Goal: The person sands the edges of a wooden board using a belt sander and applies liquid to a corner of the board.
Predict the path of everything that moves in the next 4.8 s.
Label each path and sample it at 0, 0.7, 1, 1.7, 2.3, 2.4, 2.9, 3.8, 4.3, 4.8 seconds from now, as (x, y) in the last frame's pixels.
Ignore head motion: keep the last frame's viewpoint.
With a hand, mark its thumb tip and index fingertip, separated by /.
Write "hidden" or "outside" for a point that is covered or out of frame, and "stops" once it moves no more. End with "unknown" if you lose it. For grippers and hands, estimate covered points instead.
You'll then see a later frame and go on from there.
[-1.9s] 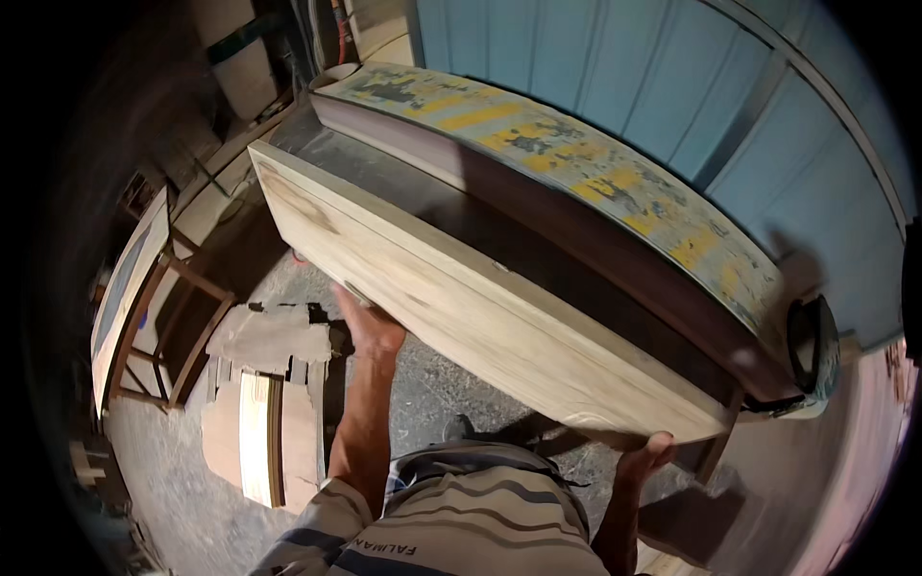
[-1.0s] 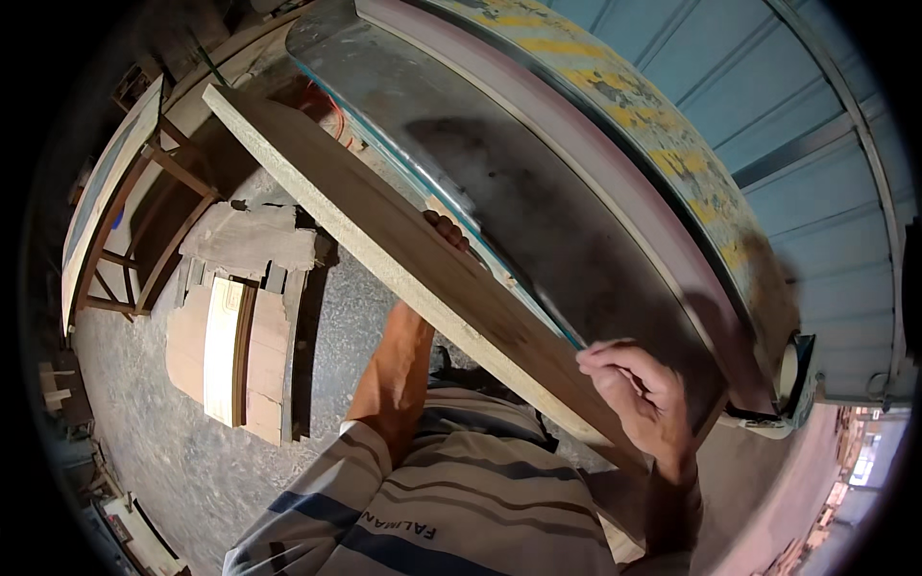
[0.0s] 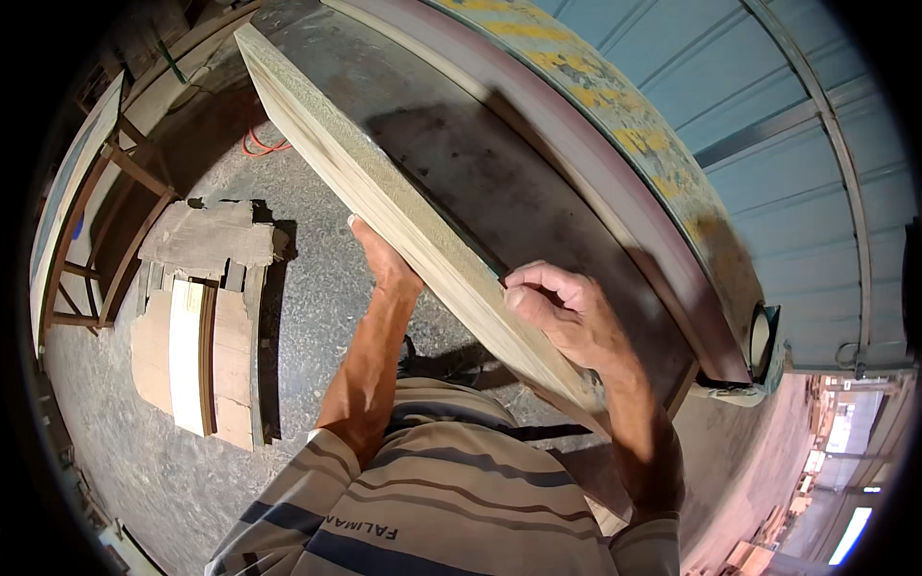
long light wooden board: (411, 235) (393, 216) (381, 216) (293, 327) (314, 504) (322, 531) outside outside outside outside
left hand: (355, 215)/(388, 202) (346, 220)/(376, 204) (336, 225)/(368, 204) (237, 337)/(257, 313) (287, 549)/(275, 522) (312, 570)/(302, 546) outside outside outside outside
right hand: (516, 297)/(510, 289) (502, 312)/(501, 271) (494, 307)/(501, 273) (535, 314)/(554, 269) (392, 413)/(365, 350) (367, 457)/(327, 404) outside outside outside outside

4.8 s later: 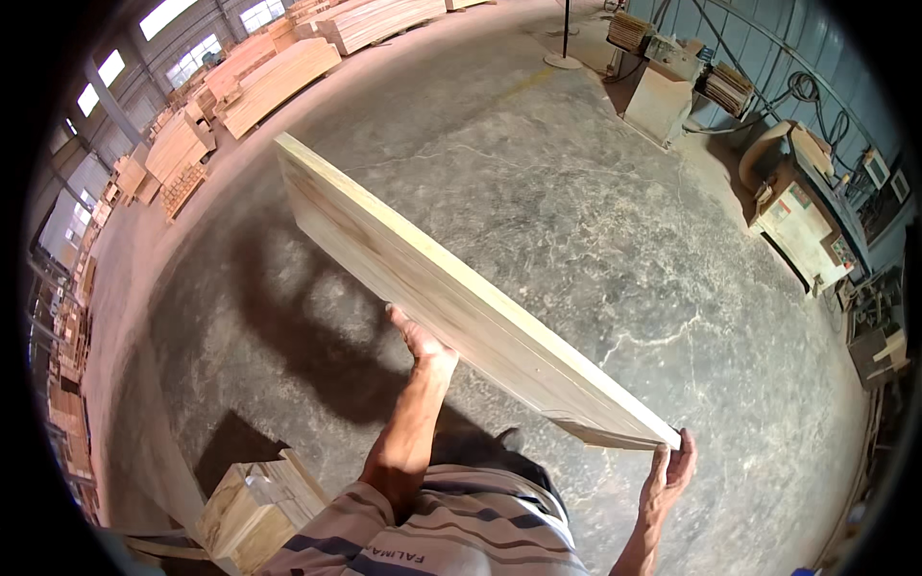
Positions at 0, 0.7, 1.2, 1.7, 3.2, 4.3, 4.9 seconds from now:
long light wooden board: (454, 310) (575, 123) (607, 78) (627, 63) (643, 33) stops
left hand: (394, 299)/(419, 277) (535, 125)/(549, 131) (572, 73)/(576, 80) (602, 62)/(609, 68) (625, 33)/(635, 40) stops
right hand: (667, 447)/(683, 430) (668, 196)/(688, 166) (661, 114)/(659, 93) (665, 82)/(668, 72) (667, 41)/(671, 39) (670, 39)/(673, 37) (663, 35)/(665, 32)

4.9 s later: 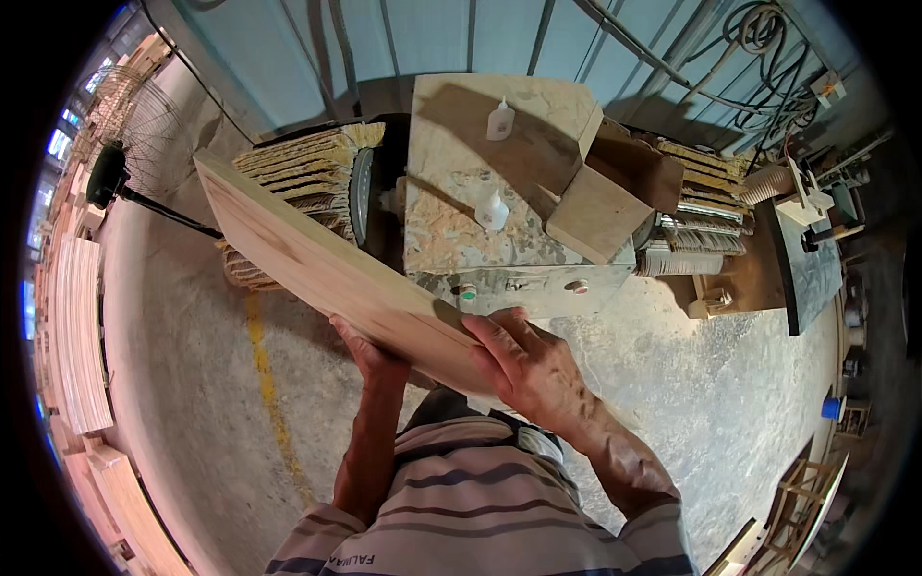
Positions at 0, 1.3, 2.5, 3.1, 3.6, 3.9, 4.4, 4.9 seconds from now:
long light wooden board: (389, 305) (353, 326) (356, 327) (355, 329) (353, 318) (353, 306) (379, 279) (387, 283)
small white squeeze bottle: (493, 212) (502, 164) stops
left hand: (331, 324)/(361, 291) (311, 340)/(344, 312) (313, 340)/(346, 313) (314, 346)/(346, 319) (315, 340)/(347, 312) (317, 332)/(346, 304) (325, 292)/(359, 262) (325, 285)/(365, 263)
right hand: (483, 353)/(476, 318) (504, 172)/(519, 172) (483, 233)/(488, 210) (438, 228)/(436, 209) (452, 221)/(442, 217) (449, 216)/(450, 215) (475, 216)/(467, 221) (462, 276)/(454, 275)

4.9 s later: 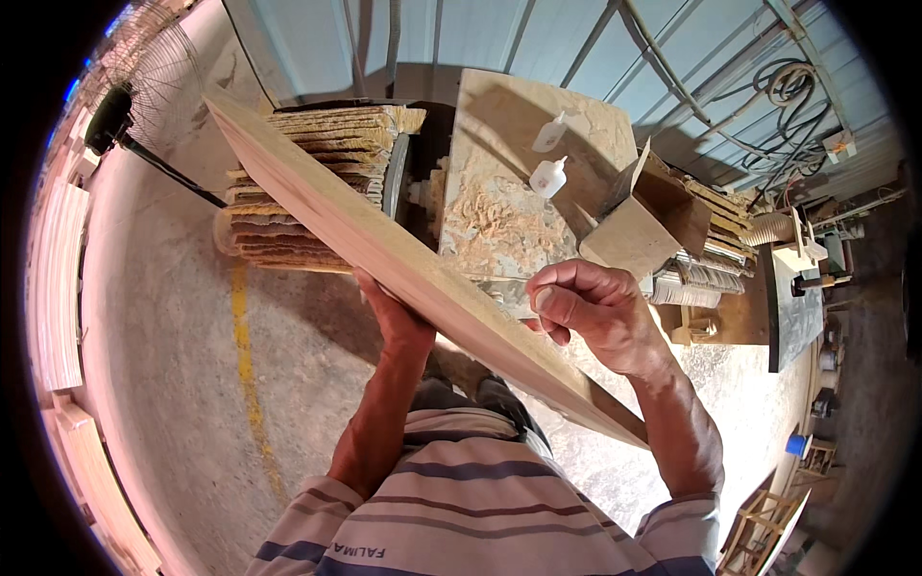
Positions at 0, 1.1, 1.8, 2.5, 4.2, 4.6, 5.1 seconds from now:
long light wooden board: (418, 281) (421, 287) (422, 291) (420, 288) (417, 286) (410, 290) (392, 301)
left hand: (351, 274)/(395, 256) (350, 284)/(395, 260) (353, 280)/(391, 256) (349, 279)/(389, 253) (349, 280)/(387, 253) (342, 284)/(377, 255) (327, 295)/(359, 267)
right hand: (544, 296)/(529, 292) (530, 317)/(522, 298) (500, 303)/(497, 303) (515, 297)/(502, 297) (511, 373)/(507, 301) (579, 293)/(571, 275) (559, 213)/(575, 199)

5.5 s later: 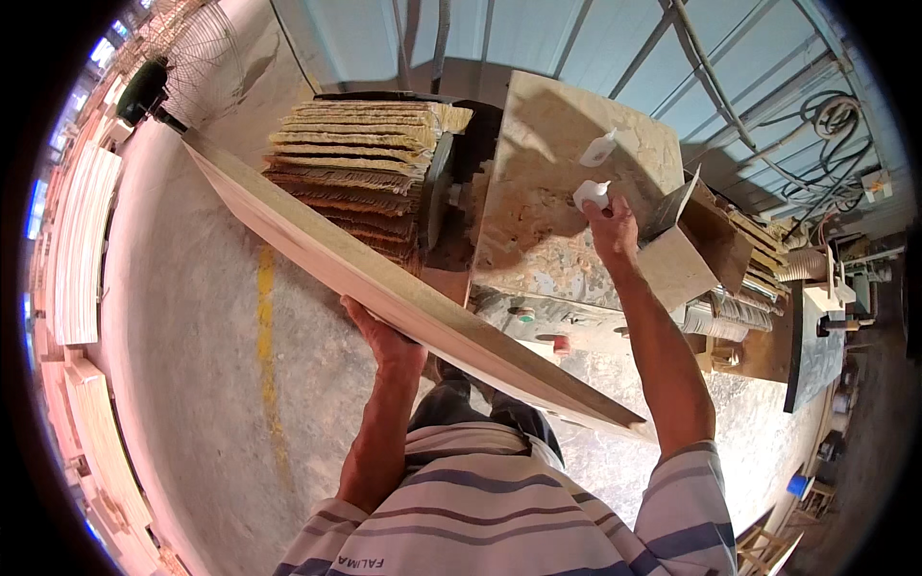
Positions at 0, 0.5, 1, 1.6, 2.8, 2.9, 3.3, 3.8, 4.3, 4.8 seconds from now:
long light wooden board: (389, 295) (426, 284) (446, 282) (446, 279) (444, 282) (444, 283) (445, 282) (446, 283) (446, 279) (420, 261)
small white squeeze bottle: (592, 196) (642, 271) (612, 351) (588, 342) (577, 345) (576, 344) (577, 340) (585, 339) (616, 323) (663, 254)
left hand: (341, 303)/(373, 276) (353, 283)/(388, 254) (368, 272)/(410, 247) (373, 271)/(411, 245) (372, 275)/(410, 247) (372, 275)/(411, 248) (372, 275)/(410, 248) (373, 271)/(410, 247) (374, 269)/(410, 246) (366, 281)/(399, 249)
right hand: (584, 205)/(597, 203) (645, 276)/(644, 255) (621, 352)/(623, 318) (611, 349)/(616, 317) (617, 340)/(611, 312) (617, 339)/(611, 311) (618, 338)/(612, 310) (625, 341)/(620, 314) (632, 332)/(634, 299) (661, 258)/(660, 234)

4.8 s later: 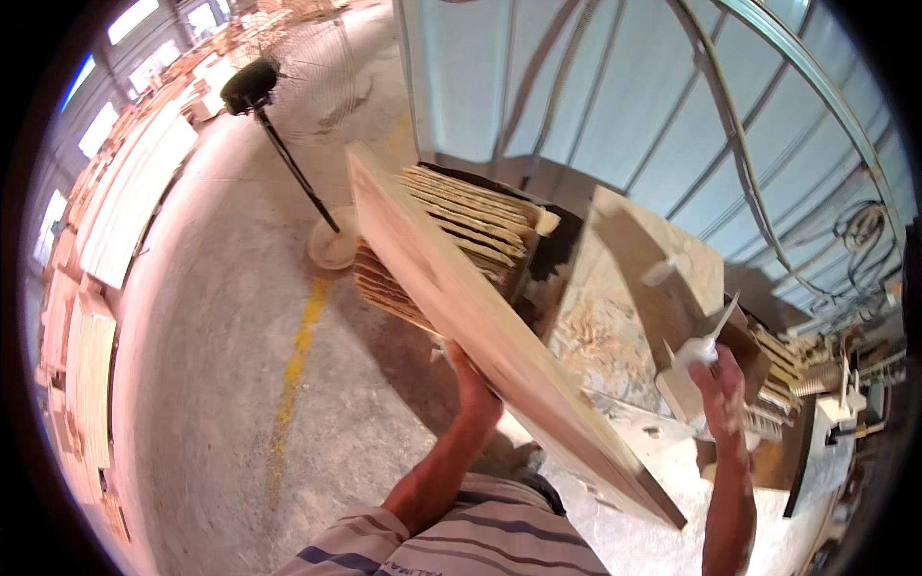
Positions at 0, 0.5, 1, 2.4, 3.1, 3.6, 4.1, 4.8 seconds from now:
long light wooden board: (490, 338) (451, 376) (435, 391) (474, 404) (455, 393) (438, 391) (424, 390) (406, 396)
small white squeeze bottle: (697, 357) (650, 311) (623, 306) (629, 311) stops
left hand: (440, 345)/(471, 324) (389, 352)/(418, 330) (361, 356)/(391, 343) (365, 326)/(377, 332) (340, 351)/(374, 334) (336, 364)/(366, 346) (315, 374)/(343, 351) (298, 352)/(322, 355)
right hand: (693, 361)/(695, 343) (645, 320)/(651, 307) (617, 317)/(625, 304) (653, 468)/(647, 453) (642, 458)/(636, 436) (627, 441)/(619, 419) (614, 435)/(608, 410) (594, 441)/(604, 418)

